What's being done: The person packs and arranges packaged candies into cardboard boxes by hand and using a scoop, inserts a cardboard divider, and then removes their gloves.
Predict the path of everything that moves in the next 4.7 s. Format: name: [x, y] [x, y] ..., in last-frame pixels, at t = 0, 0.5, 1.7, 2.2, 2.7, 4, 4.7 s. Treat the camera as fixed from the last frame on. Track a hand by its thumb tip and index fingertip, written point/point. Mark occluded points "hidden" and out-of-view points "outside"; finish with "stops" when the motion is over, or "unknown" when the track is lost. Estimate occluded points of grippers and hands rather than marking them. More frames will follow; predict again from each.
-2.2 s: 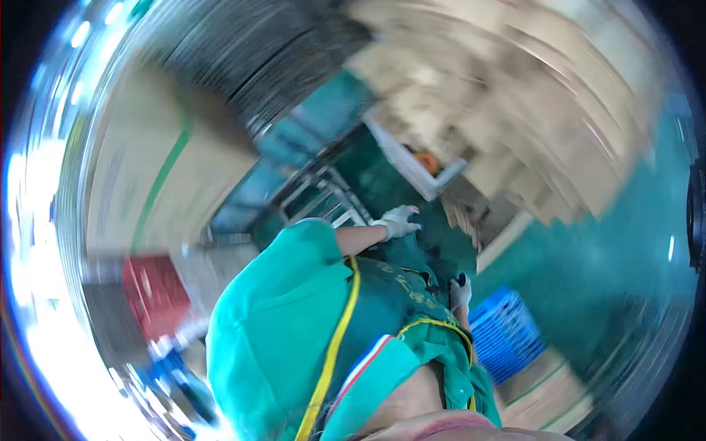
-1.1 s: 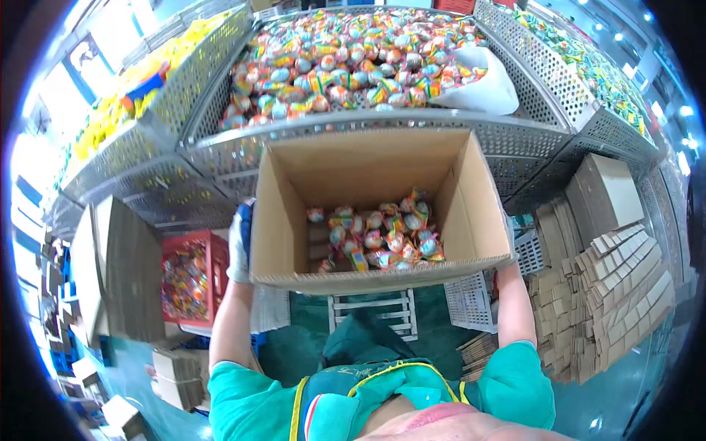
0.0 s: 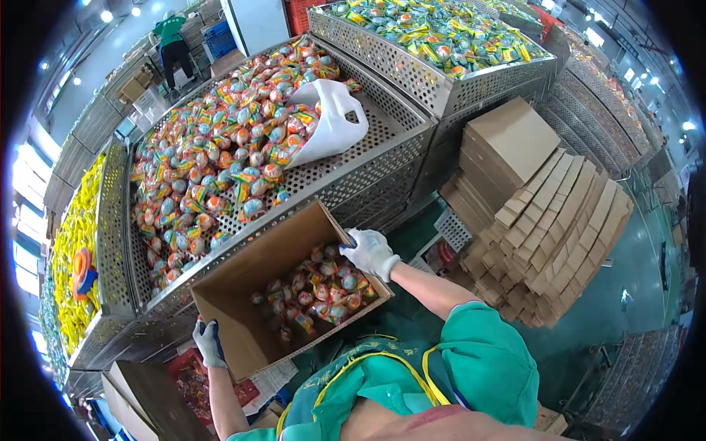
open cardboard box: [289, 289] [293, 306] stops
left hand: [212, 323]/[208, 311] [205, 309]/[186, 298] [199, 250]/[185, 233] [290, 304]/[291, 296] [304, 285]/[301, 281] [293, 290]/[295, 287] [286, 286]/[282, 278]
right hand: [341, 248]/[350, 239] [329, 220]/[337, 207] [298, 277]/[295, 258] [325, 323]/[318, 307] [326, 276]/[337, 260] [315, 262]/[306, 253] [336, 261]/[323, 255]

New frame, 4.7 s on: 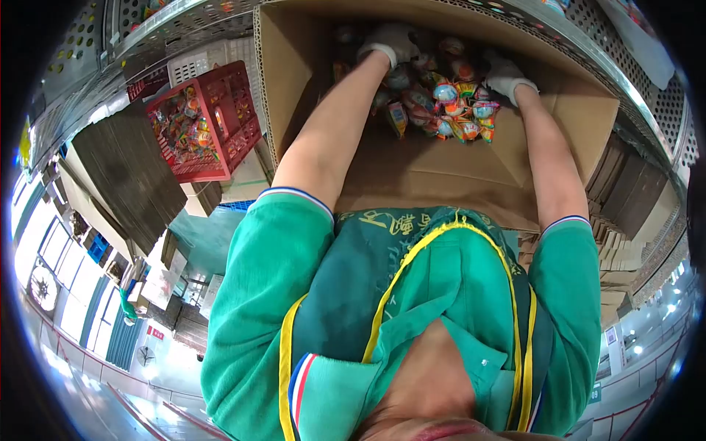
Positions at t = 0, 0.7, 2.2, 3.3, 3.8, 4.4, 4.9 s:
left hand: [419, 55]/[414, 36] [437, 50]/[432, 33] [157, 151]/[158, 146] [374, 141]/[380, 111] [402, 106]/[397, 97] [394, 133]/[399, 124] [386, 128]/[374, 125]
right hand: [493, 77]/[480, 52] [501, 65]/[504, 60] [440, 76]/[441, 72] [404, 93]/[393, 79] [421, 54]/[421, 36] [407, 91]/[398, 78] [394, 83]/[385, 64]

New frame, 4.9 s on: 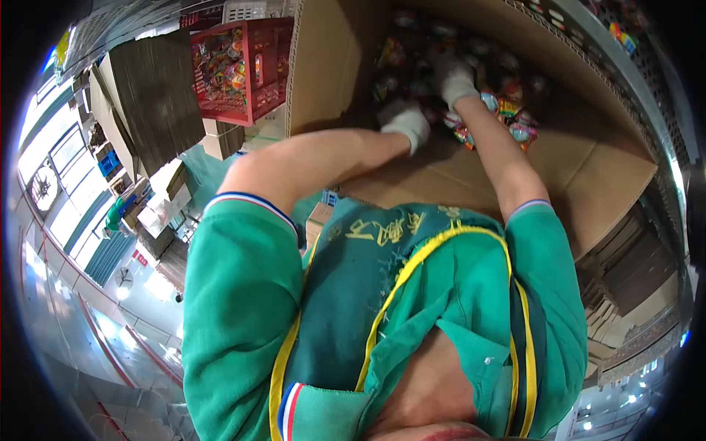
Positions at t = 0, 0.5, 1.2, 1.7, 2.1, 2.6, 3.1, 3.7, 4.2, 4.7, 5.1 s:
left hand: [414, 118]/[403, 112] [395, 79]/[393, 80] [412, 55]/[408, 48] [451, 121]/[449, 105] [459, 114]/[448, 100] [423, 34]/[428, 28] [415, 35]/[422, 29] [469, 134]/[473, 132] [473, 117]/[473, 113] [487, 130]/[491, 124] [493, 159]/[488, 153]
right hand: [433, 75]/[430, 54] [447, 119]/[449, 111] [478, 108]/[479, 86] [468, 101]/[464, 79] [461, 90]/[460, 79] [498, 85]/[508, 72] [504, 90]/[510, 76] [492, 113]/[489, 104] [505, 146]/[508, 142] [525, 116]/[529, 110] [520, 138]/[521, 137]

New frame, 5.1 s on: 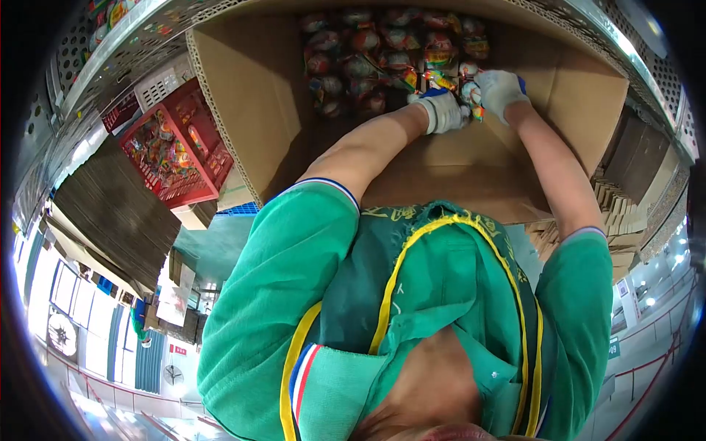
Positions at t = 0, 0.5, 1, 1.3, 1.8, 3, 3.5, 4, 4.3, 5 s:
flat cardboard sheet: hidden hidden hidden hidden hidden hidden hidden [656, 172] [656, 172] [666, 190]
left hand: [461, 121]/[453, 117] [456, 120]/[462, 113] [445, 119]/[448, 116] [447, 120]/[449, 115] [453, 114]/[456, 99] [365, 87]/[355, 75] [367, 84]/[355, 65] [355, 83]/[363, 68] [358, 68]/[353, 60] [503, 97]/[496, 78]
right hand: [479, 90]/[479, 88] [470, 107]/[468, 93] [469, 108]/[471, 93] [471, 96]/[472, 88] unknown

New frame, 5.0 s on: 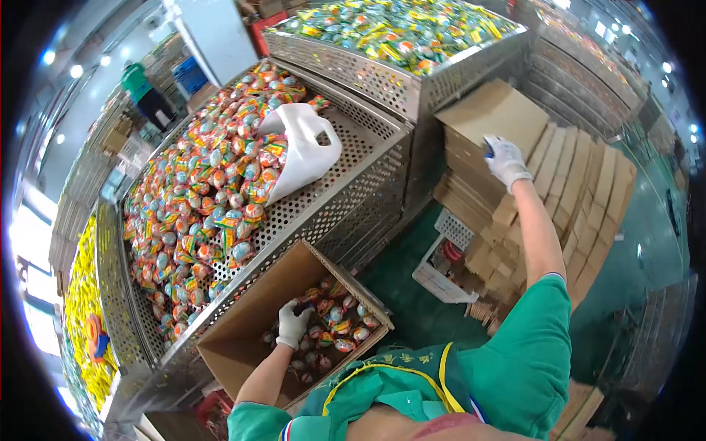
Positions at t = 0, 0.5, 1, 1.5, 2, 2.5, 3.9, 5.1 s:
flat cardboard sheet: [494, 119] [374, 239] [318, 285] [322, 307] [313, 328] [310, 337] [310, 337] hidden
cardboard grid divider: hidden hidden hidden hidden [593, 199] [608, 206] [303, 315] [299, 343]
left hand: [310, 310]/[305, 305] [298, 284]/[328, 296] [294, 323]/[295, 324] [326, 328]/[302, 311] [327, 332]/[304, 312] [333, 329]/[321, 316] [289, 337]/[282, 336] [335, 327]/[331, 320]
right hand: [485, 158]/[483, 141] [310, 331]/[309, 315] [312, 355]/[309, 344] [321, 351]/[317, 336] [569, 188]/[584, 183] [592, 204]/[606, 203] [312, 313]/[313, 309] [276, 322]/[270, 311]

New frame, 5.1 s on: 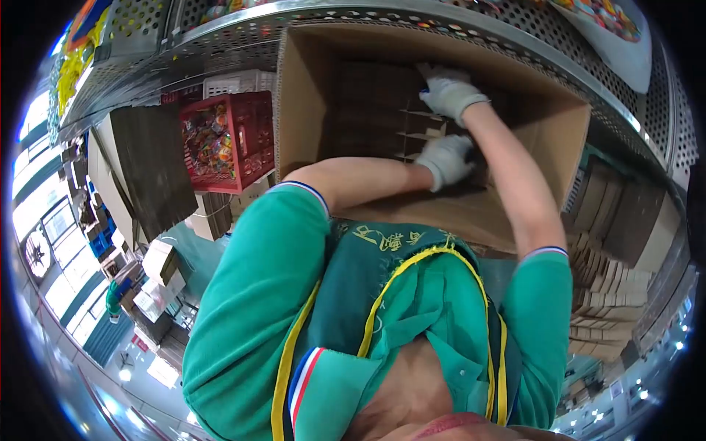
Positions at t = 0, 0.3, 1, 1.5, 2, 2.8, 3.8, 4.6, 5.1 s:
white plastic jug scoop: [612, 39] [612, 39] [605, 21] [619, 25] [616, 132] hidden outside hidden hidden
cardboard grid divider: [403, 123] [423, 131] [436, 141] [436, 141] [436, 141] hidden hidden hidden hidden
batch of colorful wrapped candies: hidden hidden [571, 9] outside [605, 88] [442, 138] [427, 129] [427, 129] hidden
right hand: [423, 88]/[424, 67] [649, 80]/[641, 47] [632, 53]/[623, 49] [642, 70]/[638, 56] [654, 205]/[650, 176] unknown

